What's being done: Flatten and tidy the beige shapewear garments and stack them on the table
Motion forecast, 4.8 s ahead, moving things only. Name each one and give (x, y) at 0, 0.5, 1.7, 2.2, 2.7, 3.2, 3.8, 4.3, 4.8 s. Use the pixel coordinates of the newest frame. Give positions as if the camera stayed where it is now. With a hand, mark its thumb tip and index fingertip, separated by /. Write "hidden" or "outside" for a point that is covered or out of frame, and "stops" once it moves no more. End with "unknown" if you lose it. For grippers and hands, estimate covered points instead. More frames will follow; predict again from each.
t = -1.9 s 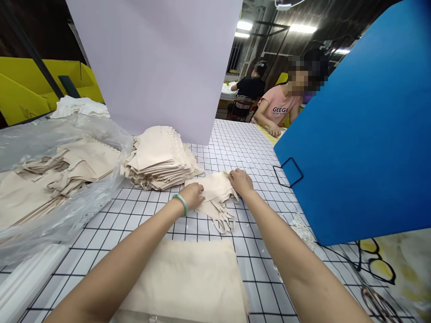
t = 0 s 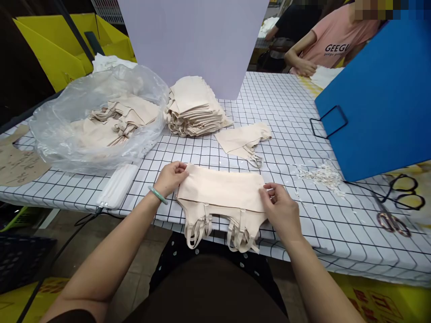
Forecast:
beige shapewear garment: (222, 191) (225, 188) (210, 184) (210, 188) (221, 192) (224, 191) (220, 194) stops
left hand: (191, 173)/(188, 170) (201, 192)/(208, 195) (203, 198)/(207, 202) (203, 200)/(207, 203) (199, 200)/(211, 198) (250, 205)/(253, 189) (199, 247)/(201, 246) (206, 236)/(205, 225) (217, 248)/(212, 233)
right hand: (261, 190)/(263, 190) (210, 207)/(214, 209) (202, 202)/(213, 213) (191, 249)/(184, 254) (230, 254)/(227, 248) (233, 267)/(231, 263) (207, 200)/(198, 190) unknown

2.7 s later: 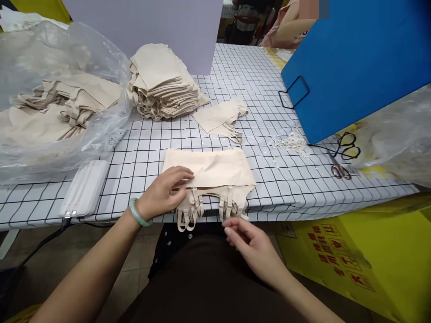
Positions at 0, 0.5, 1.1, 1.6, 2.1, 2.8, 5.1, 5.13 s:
stack of beige shapewear garments: (209, 178) (209, 178) (209, 178) (209, 178) (209, 178) (209, 178) (220, 144) (218, 136)
left hand: (186, 185)/(199, 180) (236, 180)/(236, 164) (194, 231)/(195, 230) (198, 219)/(196, 209) (211, 227)/(204, 214) (167, 210)/(170, 206) (144, 137)/(146, 133) (128, 120)/(132, 120)
right hand: (224, 229)/(220, 224) (228, 240)/(225, 237) (194, 183)/(183, 175) unknown

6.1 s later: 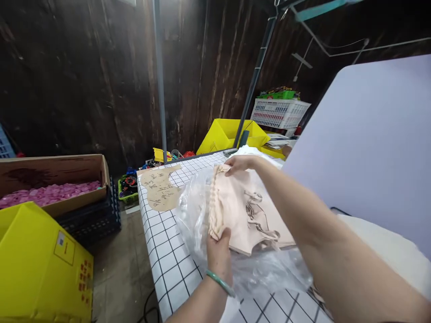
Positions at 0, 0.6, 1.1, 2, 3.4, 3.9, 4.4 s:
stack of beige shapewear garments: (239, 208) (222, 218) (226, 220) (232, 223) (233, 216) stops
left hand: (232, 227)/(219, 216) (232, 237)/(223, 222) (184, 194)/(184, 187) (235, 199)/(229, 187) (248, 192)/(238, 179) outside outside
right hand: (228, 178)/(227, 175) (202, 191)/(203, 185) unknown

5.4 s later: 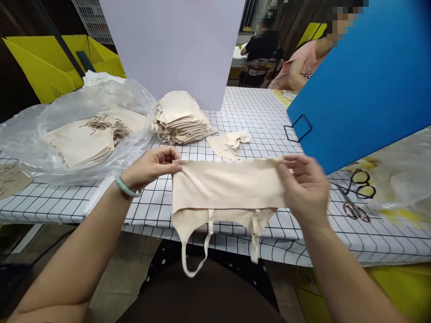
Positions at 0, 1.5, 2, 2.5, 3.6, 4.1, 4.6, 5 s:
beige shapewear garment: (228, 187) (213, 191) (208, 192) (204, 194) (208, 193) (208, 188) stops
left hand: (186, 167)/(180, 162) (178, 206)/(182, 196) (167, 199)/(170, 201) (164, 208)/(164, 204) (181, 182)/(176, 179) (178, 174)/(181, 167) (197, 209)/(192, 198) (209, 171)/(213, 168)
right hand: (276, 163)/(279, 157) (250, 200)/(249, 195) (247, 200)/(242, 196) (245, 207)/(239, 202) (238, 181)/(243, 181) (237, 179)/(237, 166) (214, 191)/(215, 172) (200, 191)/(192, 178)

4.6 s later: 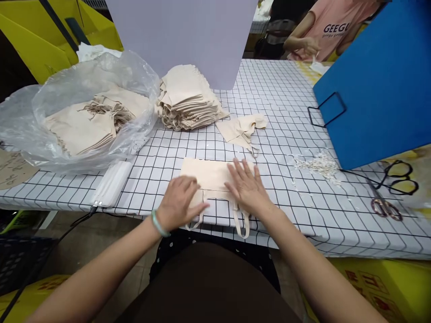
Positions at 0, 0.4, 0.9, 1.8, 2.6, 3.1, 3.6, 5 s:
beige shapewear garment: (241, 128) (241, 128) (244, 126) (276, 78) (216, 183) (218, 178) stops
left hand: (205, 203)/(200, 190) (220, 163)/(224, 158) (234, 119)/(238, 116) unknown
right hand: (223, 182)/(224, 162) (209, 183)/(200, 169) (256, 107)/(259, 108) (355, 28)/(370, 31) (249, 173)/(253, 163) (254, 169)/(257, 157) (234, 174)/(239, 160) (195, 184)/(190, 166)

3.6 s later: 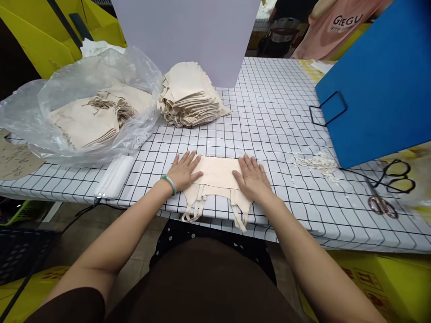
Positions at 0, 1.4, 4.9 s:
tall pile of beige garments: (190, 95) (190, 95) (204, 91)
left hand: (200, 170)/(200, 156) (177, 221)/(180, 214) (198, 95)/(195, 94)
right hand: (234, 169)/(240, 156) (196, 178)/(191, 161) unknown

